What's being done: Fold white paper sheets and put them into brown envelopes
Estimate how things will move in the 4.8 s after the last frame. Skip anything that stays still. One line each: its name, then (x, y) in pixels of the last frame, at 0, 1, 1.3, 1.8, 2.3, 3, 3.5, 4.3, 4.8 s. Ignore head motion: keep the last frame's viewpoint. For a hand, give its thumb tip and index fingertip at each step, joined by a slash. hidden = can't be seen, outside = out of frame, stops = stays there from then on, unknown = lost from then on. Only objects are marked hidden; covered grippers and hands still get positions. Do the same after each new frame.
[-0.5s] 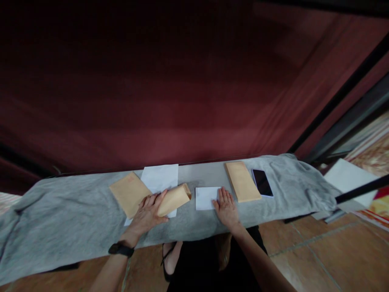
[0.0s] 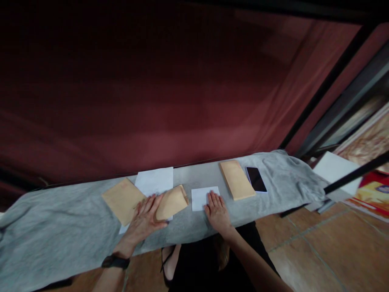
left hand: (165, 220)/(161, 196) (209, 227)/(202, 209) (209, 228)/(203, 209) (214, 235)/(215, 217) (209, 219)/(211, 206) (207, 212)/(208, 198) (207, 214)/(202, 200) (205, 214)/(201, 200) (176, 218)/(169, 194)
right hand: (206, 207)/(208, 195) (213, 194)/(210, 186) (212, 189)/(209, 188) (222, 211)/(213, 207) (216, 204)/(212, 196) (212, 201)/(208, 194) (215, 207)/(217, 194) (218, 215)/(218, 202) (190, 200)/(186, 197)

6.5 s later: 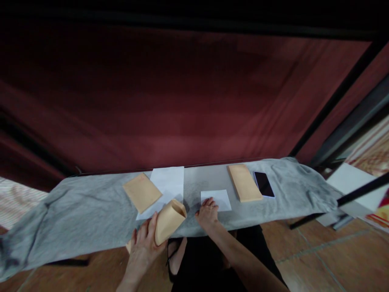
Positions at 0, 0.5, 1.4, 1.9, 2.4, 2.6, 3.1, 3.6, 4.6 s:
brown envelope: (162, 228) (165, 229) (177, 218) (182, 218) (190, 217) (192, 217) (193, 216) (195, 214) (208, 191)
folded white paper: (216, 200) (217, 198) (211, 200) (210, 208) (211, 212) (210, 206) (211, 205) (214, 203) hidden
left hand: (162, 235)/(156, 214) (162, 239)/(157, 217) (176, 231)/(175, 204) (181, 229)/(181, 202) (186, 231)/(190, 203) (188, 231)/(193, 203) (190, 230)/(195, 202) (192, 226)/(198, 201) (211, 207)/(207, 206)
right hand: (199, 211)/(203, 199) (209, 196)/(206, 195) (223, 203)/(221, 199) (219, 211)/(218, 215) (212, 210)/(211, 215) (212, 213)/(211, 218) (215, 212)/(210, 214) (216, 211)/(214, 204) (224, 206)/(224, 207)

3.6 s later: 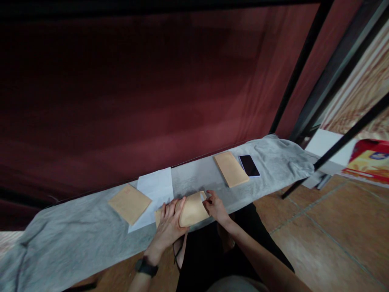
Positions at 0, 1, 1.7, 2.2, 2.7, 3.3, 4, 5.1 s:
brown envelope: (185, 212) (195, 186) (192, 188) stops
left hand: (184, 224)/(185, 199) (200, 201)/(197, 200) (200, 182)/(196, 173) (202, 185)/(201, 176) (197, 206)/(201, 196) (195, 210)/(199, 203) (203, 226)/(198, 208) (207, 210)/(207, 197)
right hand: (206, 203)/(204, 197) (212, 197)/(214, 198) (207, 202)/(202, 200) (208, 203)/(202, 199) (209, 202)/(204, 199) (205, 202)/(202, 202) (208, 214)/(202, 205) (212, 213)/(205, 203)

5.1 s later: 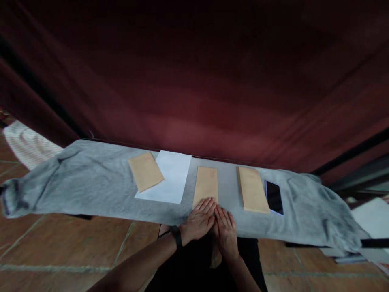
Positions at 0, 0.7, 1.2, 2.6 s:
left hand: (214, 218)/(218, 205) (220, 181)/(215, 170) (222, 183)/(219, 173) (197, 203)/(193, 186)
right hand: (217, 224)/(214, 210) (218, 220)/(214, 208) (217, 221)/(213, 208) (209, 213)/(216, 200)

